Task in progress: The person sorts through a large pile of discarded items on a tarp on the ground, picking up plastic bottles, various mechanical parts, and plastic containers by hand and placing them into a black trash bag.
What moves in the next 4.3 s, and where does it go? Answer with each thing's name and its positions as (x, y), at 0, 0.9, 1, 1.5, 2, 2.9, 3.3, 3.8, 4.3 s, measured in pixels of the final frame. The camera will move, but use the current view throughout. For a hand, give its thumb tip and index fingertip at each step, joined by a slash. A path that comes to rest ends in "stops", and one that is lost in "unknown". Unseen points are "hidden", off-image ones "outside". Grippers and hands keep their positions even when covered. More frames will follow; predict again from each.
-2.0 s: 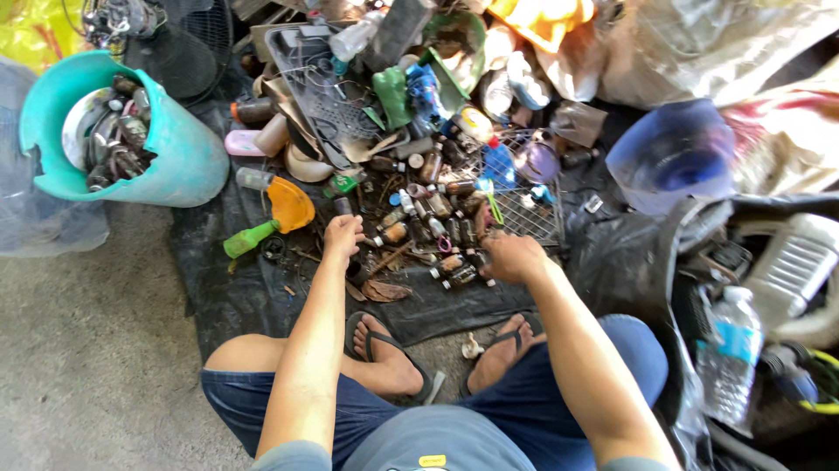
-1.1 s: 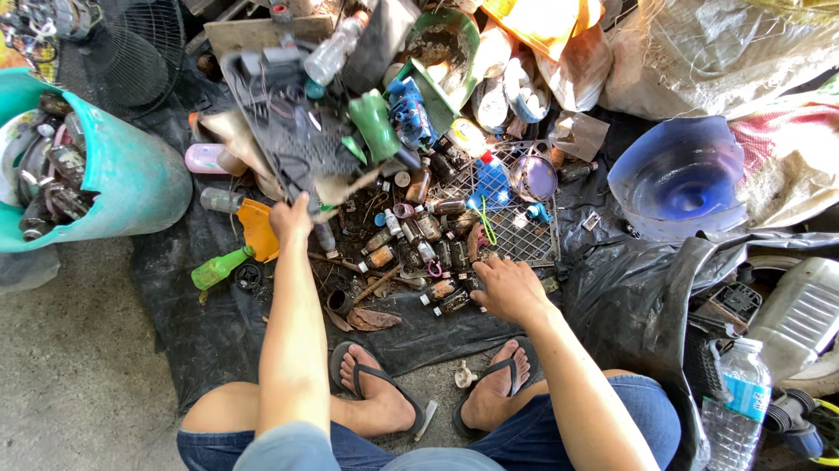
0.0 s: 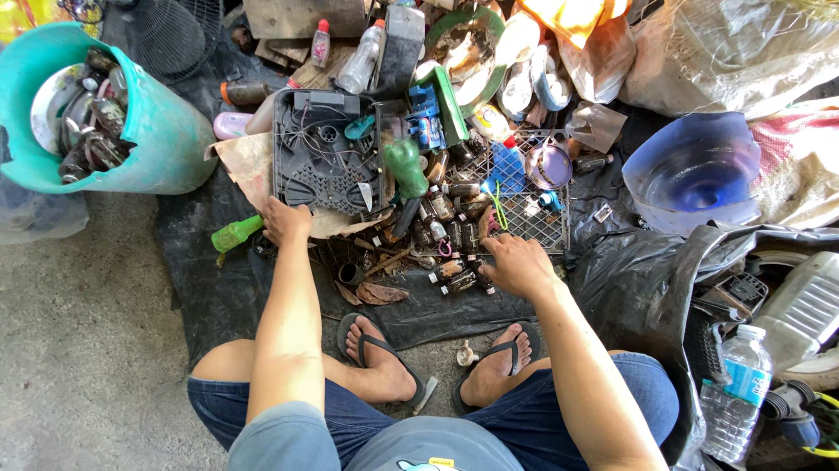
black plastic speaker casing: (326, 150) (356, 150) (363, 148) (425, 193) (480, 231) (479, 249) (455, 268) (456, 244) (460, 238)
brown ribbed panel: (249, 170) (305, 182) stops
green molded plastic container: (404, 166) (423, 160) (444, 152) (515, 183) stops
left hand: (302, 205)/(269, 197) (336, 209)/(326, 211) (336, 213)/(331, 213) (372, 258)/(365, 253) (424, 286)/(413, 269) (431, 286)/(395, 249) (416, 254)/(372, 221) (427, 262)/(371, 227) (427, 251)/(371, 207)
right hand: (482, 270)/(486, 240) (477, 268)/(482, 239) (474, 266)/(479, 235) (485, 222)/(496, 200) (485, 218)/(515, 191) (533, 236)/(506, 212) (525, 225)/(495, 213) (498, 221)/(511, 204) (501, 226)/(516, 216)

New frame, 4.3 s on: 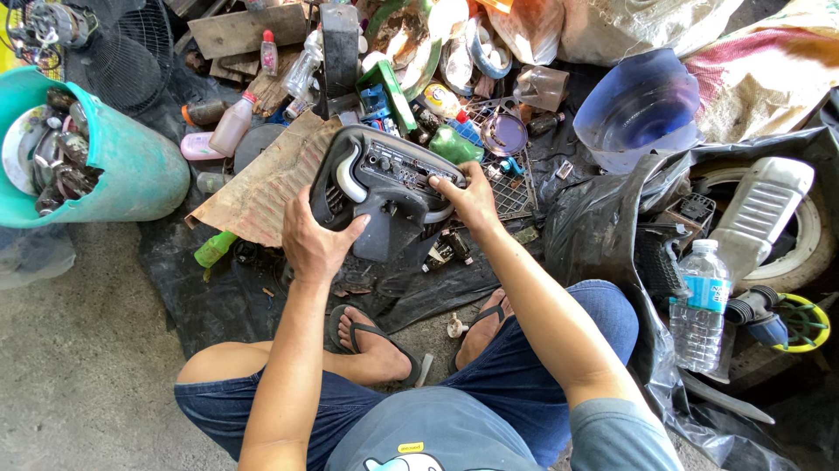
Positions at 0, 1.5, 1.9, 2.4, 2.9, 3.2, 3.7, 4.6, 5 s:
black plastic speaker casing: (387, 194) (806, 336) (793, 327) (778, 330) stops
black trash bag: (692, 281) (692, 281) (673, 285) (713, 306) (679, 293) (687, 296) (717, 297) (701, 298) (666, 312)
left hand: (370, 218)/(309, 186) (506, 184)/(510, 146) (596, 297)/(625, 280) (558, 287)/(547, 289) (625, 211)/(601, 176) (635, 168)/(610, 173) (664, 150)/(639, 154) (418, 171)/(403, 171) (667, 136)/(644, 133)
right hand: (433, 181)/(452, 173) (831, 372)/(820, 368) (790, 368)/(807, 368) outside outside outside outside (825, 195)/outside (797, 217)/(803, 215)

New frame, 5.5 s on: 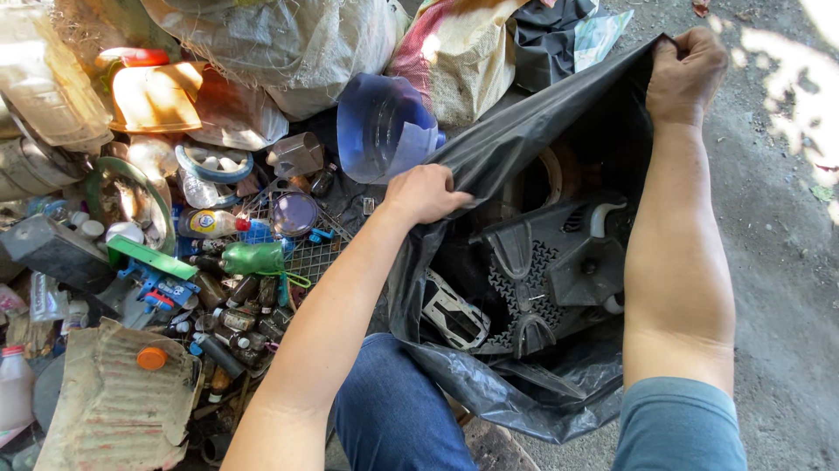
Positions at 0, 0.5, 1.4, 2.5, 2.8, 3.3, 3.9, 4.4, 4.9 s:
brown ribbed panel: (121, 399) (121, 399) (121, 399) (121, 399) (121, 399) (113, 405) (126, 385) (205, 360) (201, 337)
orange cap: (151, 357) (151, 357) (151, 357) (151, 357) (151, 357) (151, 357) (151, 333) (206, 332) (183, 324)
black trash bag: (537, 255) (540, 240) (572, 205) (543, 212) stops
left hand: (457, 184)/(443, 183) (396, 236)/(349, 240) (396, 119)/(397, 148) (355, 210)/(343, 198) (275, 297)/(270, 307) (222, 384)/(210, 391) (214, 369)/(219, 349) (270, 368)/(265, 352) (201, 378)/(187, 368)
right hand: (663, 41)/(668, 56) (656, 217)/(723, 161) (816, 210)/(838, 220) (243, 238)/(242, 214) (216, 300)/(222, 279) (310, 333)/(319, 317) (275, 331)/(281, 327) (276, 323)/(271, 303) (247, 296)/(247, 281)

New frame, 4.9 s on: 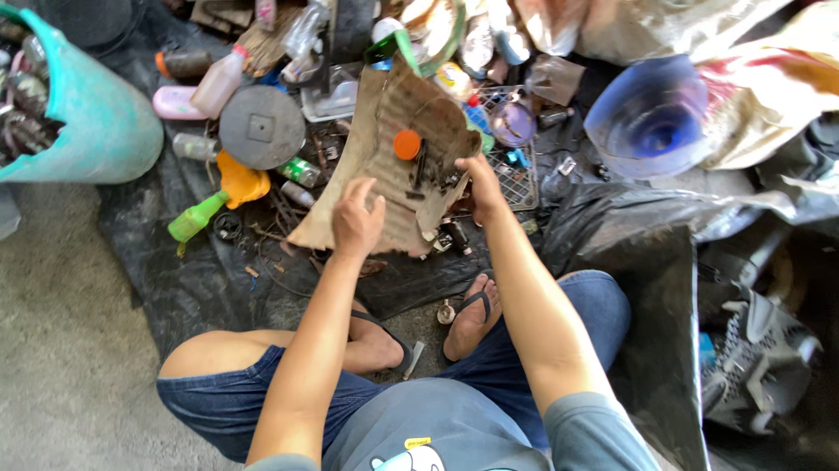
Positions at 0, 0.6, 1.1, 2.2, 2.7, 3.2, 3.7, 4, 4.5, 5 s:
brown ribbed panel: (393, 164) (584, 110) outside (726, 311) (777, 329) stops
orange cap: (406, 144) (651, 88) hidden hidden hidden hidden hidden hidden hidden hidden
gray round clock disc: (261, 127) (261, 127) (261, 127) (261, 127) (261, 127) (261, 127) (261, 127) (274, 125) (338, 112) (440, 138)
left hand: (380, 198)/(373, 181) (429, 194)/(421, 167) (561, 212)/(568, 184) (626, 262)/(657, 224) (433, 231)/(423, 208) (393, 247)/(383, 230) (334, 193)/(326, 195) (291, 168)/(295, 177) (363, 167)/(363, 179) (378, 175)/(363, 172)
right hand: (463, 165)/(460, 151) (734, 129)/(683, 123) outside (714, 402)/(792, 365) (603, 208)/(636, 177) (445, 236)/(454, 224) (471, 213)/(477, 193) (464, 219)/(466, 197) (439, 193)/(446, 178) (474, 164)/(475, 156)

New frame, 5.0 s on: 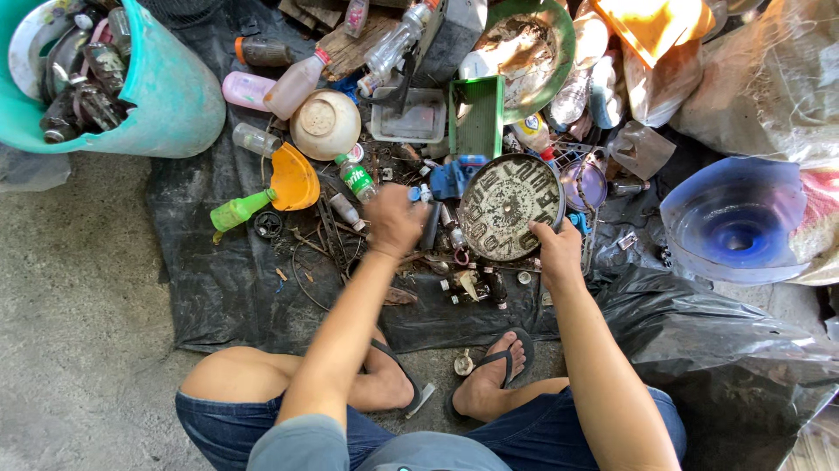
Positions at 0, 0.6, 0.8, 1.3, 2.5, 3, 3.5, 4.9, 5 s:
gray round clock disc: (513, 207) (506, 215) (516, 217) (529, 246) outside outside outside stops
orange plastic funnel piece: (294, 178) (352, 173) (475, 180) (524, 240) hidden outside stops
blue plastic toy: (452, 177) (452, 177) (452, 177) (452, 177) (452, 177) (452, 177) (452, 177) (477, 188) (469, 188)
left hand: (427, 208)/(411, 202) (356, 181)/(356, 178) (466, 220)/(466, 222) (523, 301)/(527, 284) outside outside (616, 341)/(629, 328) (474, 204)/(467, 172) (468, 203)/(463, 174)
right hand: (533, 224)/(535, 213) (526, 218)/(522, 216) (534, 213)/(525, 215) (529, 243)/(537, 221) outside outside/(710, 458) (681, 313)/(702, 319) (526, 220)/(552, 196) (528, 222)/(553, 199)

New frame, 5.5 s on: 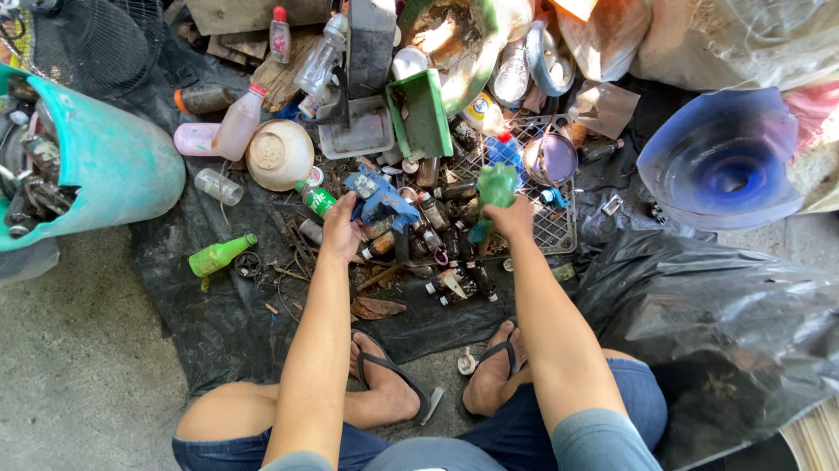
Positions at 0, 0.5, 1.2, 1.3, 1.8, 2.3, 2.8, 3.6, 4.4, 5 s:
black trash bag: (721, 340) (721, 340) (721, 340) (721, 340) outside outside (745, 333) stops
green molded plastic container: (497, 187) (465, 195) (700, 303) (824, 373) (821, 389) (740, 329) (750, 333) stops
blue plastic toy: (380, 199) (414, 221) (599, 211) (683, 257) (745, 291) (795, 318) (797, 328) (800, 343) stops
small Sprite bottle: (317, 199) (317, 199) (317, 199) (317, 199) (317, 199) (317, 199) (317, 199) (317, 199) (327, 193) (436, 235)
left hand: (350, 193)/(361, 193) (392, 217)/(397, 221) (589, 233)/(590, 236) (689, 283)/(681, 277) (730, 356)/(733, 342) (755, 351)/(798, 320) (528, 292)/(533, 266) (374, 267)/(374, 261) (346, 208)/(322, 208) (445, 271)/(428, 229)
right hand: (487, 212)/(518, 197) (483, 219)/(476, 198) (748, 370)/(709, 298) outside outside/(803, 391) (707, 365)/(785, 345) (749, 361)/(802, 352) (452, 274)/(467, 256) (436, 267)/(448, 250) (431, 251)/(437, 234)

